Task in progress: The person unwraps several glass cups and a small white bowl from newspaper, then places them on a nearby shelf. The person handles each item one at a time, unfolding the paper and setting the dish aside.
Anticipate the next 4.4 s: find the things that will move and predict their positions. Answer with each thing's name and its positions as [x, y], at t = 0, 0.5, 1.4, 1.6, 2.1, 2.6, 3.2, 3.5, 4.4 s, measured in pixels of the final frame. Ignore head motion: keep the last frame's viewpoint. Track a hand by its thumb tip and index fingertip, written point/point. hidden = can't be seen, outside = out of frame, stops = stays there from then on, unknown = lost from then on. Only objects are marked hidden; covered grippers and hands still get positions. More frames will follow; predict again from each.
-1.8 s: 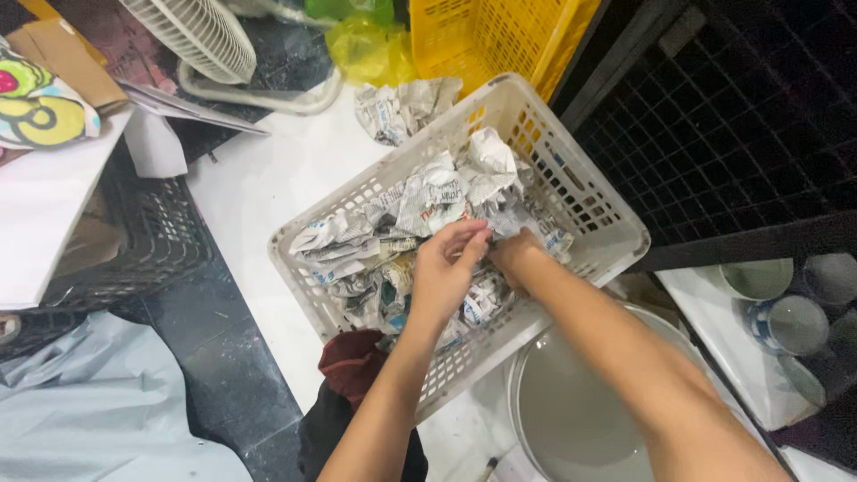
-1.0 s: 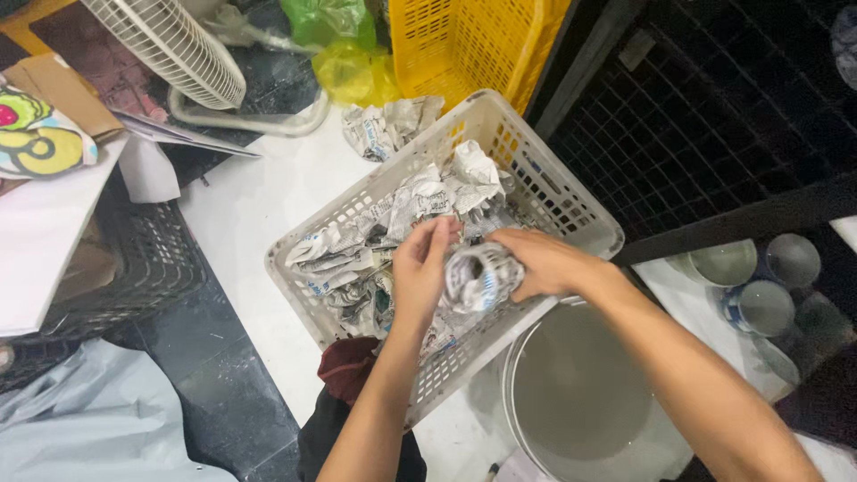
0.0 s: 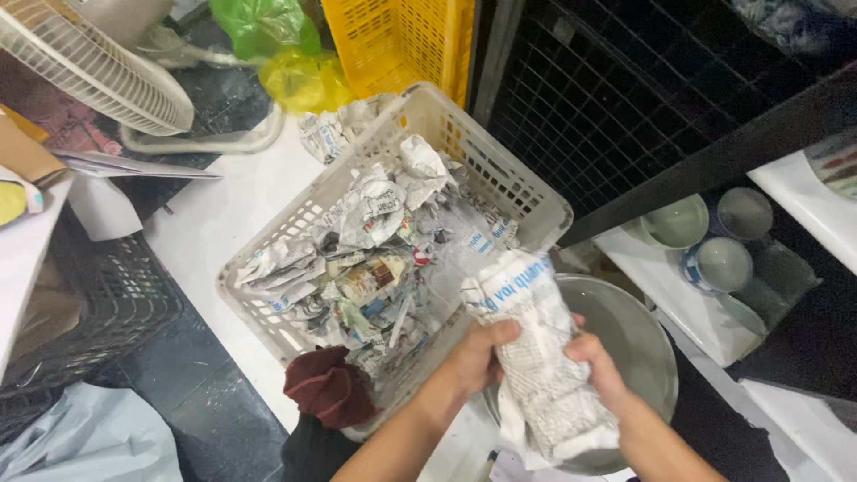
clear drinking glass: hidden hidden hidden hidden hidden hidden [491, 294] [490, 301] [476, 313]
newspaper sheet with blue headline: [542, 355] [488, 314] [523, 279] [522, 279] [522, 279] [559, 274] [592, 262] [587, 263] [605, 261]
left hand: [514, 328]/[543, 305] [495, 285]/[486, 258] [476, 284]/[464, 253] [462, 279]/[465, 255] [437, 283]/[459, 261] [456, 302]/[459, 266] [483, 295]/[474, 270] [477, 303]/[474, 266] [490, 290]/[463, 254]
right hand: [572, 343]/[536, 313] [498, 391]/[534, 280] [595, 286]/[569, 272] [594, 283]/[569, 271] [616, 272]/[592, 257] [503, 346]/[484, 333] [549, 299]/[540, 282] [550, 298]/[540, 280] [559, 287]/[549, 273]

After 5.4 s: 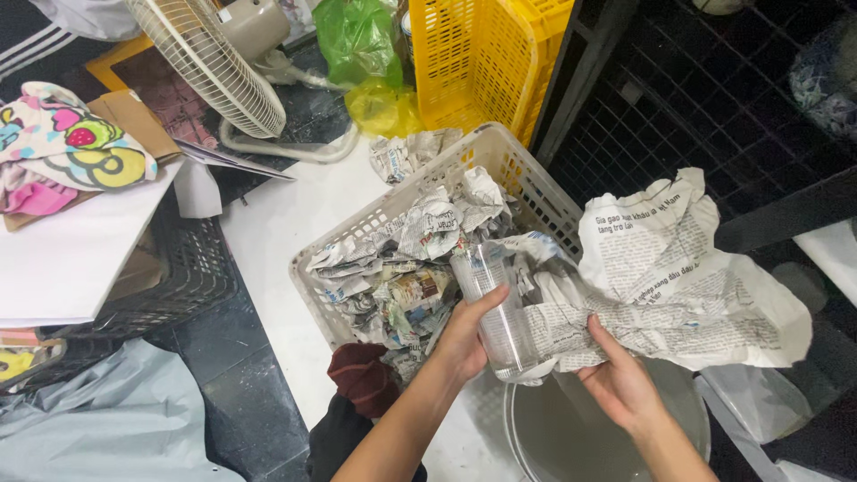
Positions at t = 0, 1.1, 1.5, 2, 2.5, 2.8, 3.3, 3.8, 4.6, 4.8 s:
clear drinking glass: [495, 311] [471, 293] [476, 297] [467, 299] [484, 303] [484, 327] [490, 333] [492, 329] [465, 320] [509, 380]
newspaper sheet with blue headline: [656, 288] [664, 307] [606, 301] [540, 323] [575, 323] [580, 317] [572, 314] [570, 324] [572, 403] [569, 420]
left hand: [502, 289]/[512, 284] [480, 287]/[485, 271] [484, 303]/[486, 267] [493, 317]/[495, 272] [498, 327]/[501, 267] [472, 363]/[518, 305] [477, 371]/[520, 306] [476, 371]/[519, 307] [460, 359]/[493, 307] [469, 430]/[518, 404]
right hand: [597, 320]/[575, 309] [633, 317]/[633, 297] [595, 344]/[671, 303] [601, 342]/[573, 323] [594, 330]/[602, 294] [600, 322]/[609, 284] [608, 345]/[605, 290] [605, 337]/[611, 320] [624, 350]/[605, 330] [593, 355]/[589, 328]

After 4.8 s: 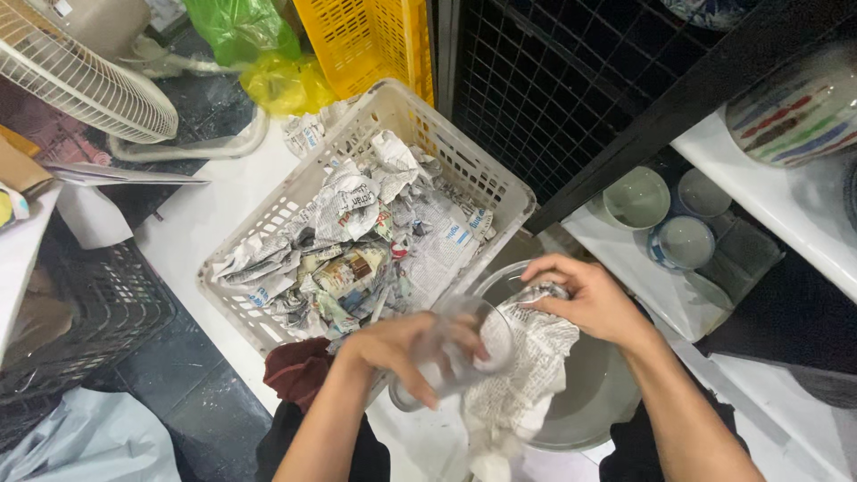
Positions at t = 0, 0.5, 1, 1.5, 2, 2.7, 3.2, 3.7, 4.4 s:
clear drinking glass: [453, 351] [441, 325] [453, 328] [452, 334] [458, 337] [443, 314] [422, 306] [443, 329] [472, 321]
newspaper sheet with blue headline: [520, 375] [501, 312] [517, 326] [524, 332] [523, 316] [523, 307] [532, 311] [520, 323] [530, 261]
left hand: [422, 409]/[463, 373] [428, 374]/[473, 312] [439, 383]/[482, 313] [438, 388]/[483, 316] [443, 391]/[486, 317] [434, 366]/[474, 290] [415, 351]/[455, 275] [424, 377]/[482, 313] [473, 368]/[501, 289]
right hand: [535, 306]/[527, 280] [561, 309]/[552, 264] [554, 269]/[548, 245] [572, 280]/[556, 265] [554, 300]/[545, 217] [527, 301]/[518, 266] [544, 293]/[537, 279] [528, 326]/[517, 319] [521, 266]/[515, 256]

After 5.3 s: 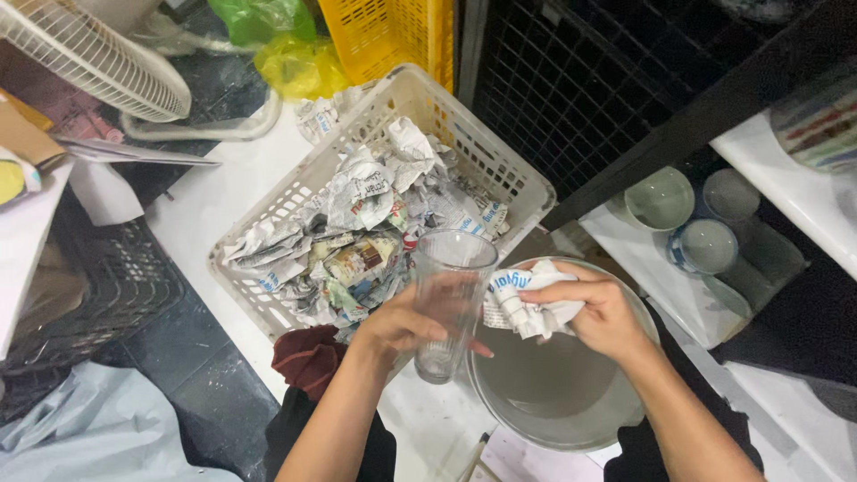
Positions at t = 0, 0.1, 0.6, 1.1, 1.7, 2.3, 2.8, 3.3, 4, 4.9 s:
clear drinking glass: [450, 303] [449, 301] [446, 306] [359, 260] [366, 263] [407, 261] [674, 376] outside outside outside
newspaper sheet with blue headline: [533, 300] [533, 301] [516, 311] [404, 142] [403, 177] [391, 193] stops
left hand: [438, 334]/[478, 278] [438, 332]/[479, 278] [441, 336]/[475, 286] [383, 261]/[377, 233] [386, 266]/[382, 239] [391, 242]/[398, 225] [657, 417]/[636, 317] outside outside outside
right hand: [550, 305]/[526, 297] [548, 306]/[523, 300] [529, 321]/[506, 297] [401, 179]/[404, 138] [391, 199]/[391, 188] [429, 216]/[421, 204] [611, 413]/[671, 342] outside outside outside

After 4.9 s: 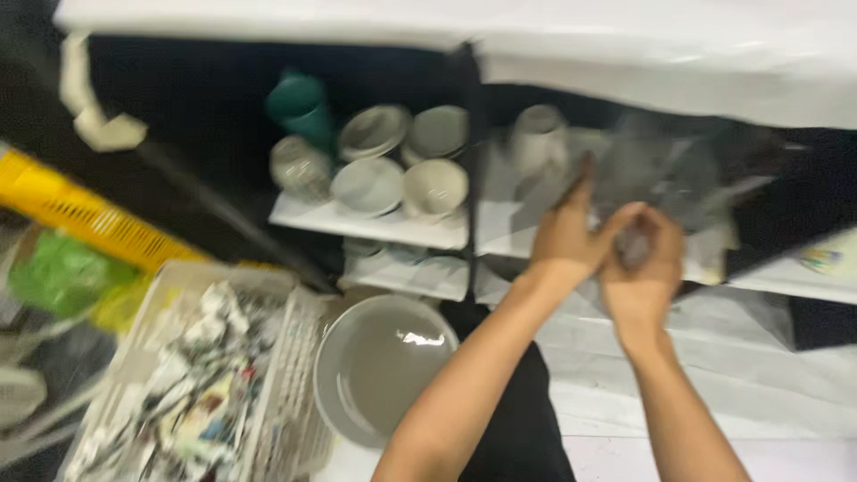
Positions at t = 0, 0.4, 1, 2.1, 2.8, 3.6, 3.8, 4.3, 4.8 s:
cup wrapped in yellowish colour-printed newspaper: [208, 412] [208, 412] hidden hidden hidden [244, 368] [253, 367] [245, 362] [235, 362]
left hand: [640, 209]/[584, 152] [435, 307]/[437, 282] [167, 375]/[168, 361] [166, 373]/[167, 359] [183, 396]/[190, 382] [200, 390]/[183, 373] [199, 375]/[194, 362] [201, 406]/[163, 355] [193, 365]/[201, 341]
right hand: [608, 237]/[642, 211] [468, 277]/[471, 281] [229, 372]/[217, 350] [269, 330]/[267, 344] [299, 336]/[311, 331] [247, 349]/[249, 356] [243, 350]/[240, 360] [225, 334]/[231, 359] [245, 368]/[256, 349]

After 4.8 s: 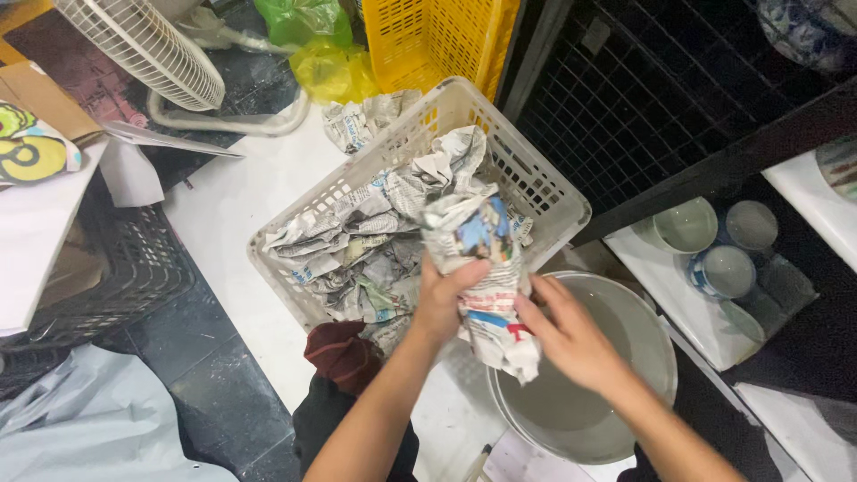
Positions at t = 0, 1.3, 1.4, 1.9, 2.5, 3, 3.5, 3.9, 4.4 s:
cup wrapped in yellowish colour-printed newspaper: [485, 278] [501, 282] [506, 281] [505, 287] [502, 288] [528, 319] [534, 330] [535, 359] [527, 374]
left hand: [482, 267]/[481, 237] [513, 284]/[508, 260] [509, 280]/[500, 256] [514, 280]/[502, 253] [494, 280]/[502, 263] [540, 343]/[543, 295] [533, 373]/[549, 306] [517, 405]/[551, 347] [494, 414]/[534, 366]
right hand: [519, 306]/[519, 283] [502, 359]/[555, 284] [498, 359]/[539, 289] [552, 311]/[552, 290] [571, 276]/[558, 274] [601, 294]/[645, 242] [618, 267]/[606, 265] [643, 314]/[640, 285] [614, 361]/[609, 353]

